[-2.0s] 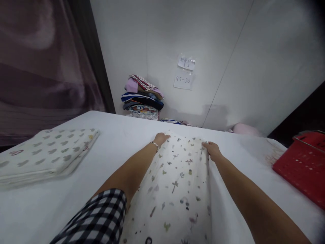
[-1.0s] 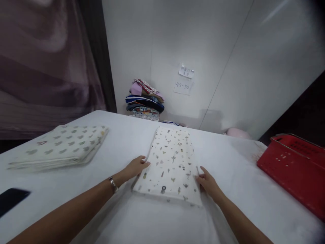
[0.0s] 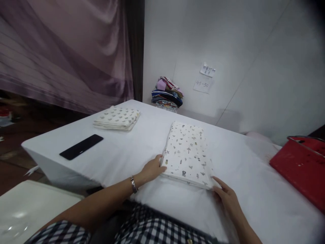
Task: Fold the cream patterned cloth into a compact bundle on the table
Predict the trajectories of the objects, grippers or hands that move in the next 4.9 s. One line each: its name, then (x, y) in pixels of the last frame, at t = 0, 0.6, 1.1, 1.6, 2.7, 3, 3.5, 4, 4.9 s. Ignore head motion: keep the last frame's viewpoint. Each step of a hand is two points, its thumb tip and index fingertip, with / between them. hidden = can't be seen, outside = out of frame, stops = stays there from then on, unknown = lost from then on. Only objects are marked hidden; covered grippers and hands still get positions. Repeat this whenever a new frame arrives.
left hand: (165, 168)/(162, 156) (166, 149)/(165, 152) (168, 145)/(166, 147) (168, 143)/(167, 145) (170, 138)/(168, 139) (170, 137)/(168, 139) (171, 135)/(169, 137) (173, 130)/(172, 131) (174, 126)/(173, 126)
right hand: (214, 186)/(213, 178) (187, 166)/(185, 160) (174, 171)/(173, 162) unknown

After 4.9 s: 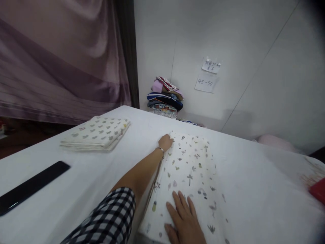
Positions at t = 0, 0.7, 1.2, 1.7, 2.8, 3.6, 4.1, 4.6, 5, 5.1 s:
cream cloth with small plant and animal print: (187, 178) (187, 177) (187, 177) (187, 176) (187, 177) (186, 190) (184, 194) (182, 196) (183, 193) (183, 193)
right hand: (168, 224)/(165, 204) (165, 225)/(165, 203) (164, 226)/(166, 203) (164, 224)/(165, 201) (204, 205)/(206, 188) outside/(162, 231) (151, 237)/(149, 229) (150, 241)/(149, 233) stops

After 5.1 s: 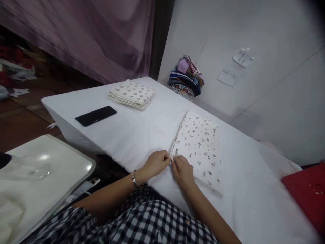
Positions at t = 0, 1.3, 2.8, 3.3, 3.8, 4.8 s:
left hand: (169, 159)/(167, 161) (168, 160)/(170, 154) (170, 153)/(170, 149) (167, 163)/(170, 159) (168, 164)/(169, 163) (177, 144)/(175, 145)
right hand: (173, 161)/(171, 160) (177, 165)/(172, 160) (224, 192)/(218, 180) (228, 203)/(218, 189) (186, 165)/(185, 153) (174, 167)/(175, 153)

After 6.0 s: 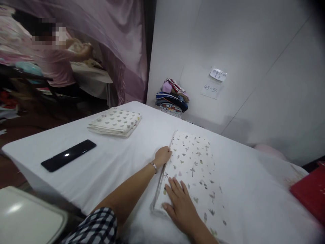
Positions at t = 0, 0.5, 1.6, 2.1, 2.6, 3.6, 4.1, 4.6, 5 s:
right hand: (166, 205)/(164, 186) (167, 205)/(164, 186) (164, 207)/(164, 186) (161, 210)/(164, 189) (164, 198)/(166, 188) (169, 205)/(168, 184) (192, 183)/(191, 170) (203, 170)/(206, 162) (199, 140)/(204, 137)

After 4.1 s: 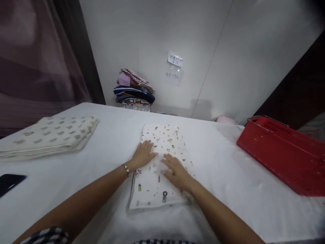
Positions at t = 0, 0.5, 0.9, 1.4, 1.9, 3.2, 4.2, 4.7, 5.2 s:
cream cloth with small plant and animal print: (161, 161) (161, 161) (161, 161) (161, 161) (161, 161) (163, 169) stops
left hand: (157, 153)/(154, 143) (156, 157)/(154, 148) (154, 158)/(154, 148) (155, 157)/(154, 148) (156, 158)/(153, 148) (137, 216)/(132, 212) (130, 215)/(129, 218) (132, 193)/(132, 194) (138, 190)/(136, 192)
right hand: (163, 171)/(161, 159) (174, 155)/(177, 147) (168, 129)/(173, 125) (167, 145)/(170, 138) (174, 176)/(175, 163) (141, 208)/(140, 208) (136, 216)/(136, 212) stops

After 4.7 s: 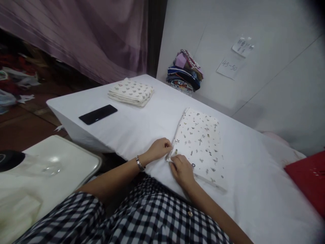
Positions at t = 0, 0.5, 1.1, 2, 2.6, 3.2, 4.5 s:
left hand: (172, 148)/(171, 149) (174, 149)/(172, 150) (176, 146)/(172, 147) (176, 145)/(173, 146) (172, 152)/(172, 143) (173, 151)/(171, 147) (175, 140)/(172, 142)
right hand: (172, 163)/(170, 160) (172, 164)/(169, 160) (172, 165)/(169, 160) (173, 165)/(169, 158) (173, 165)/(169, 159) (210, 153)/(212, 146) (178, 142)/(180, 134)

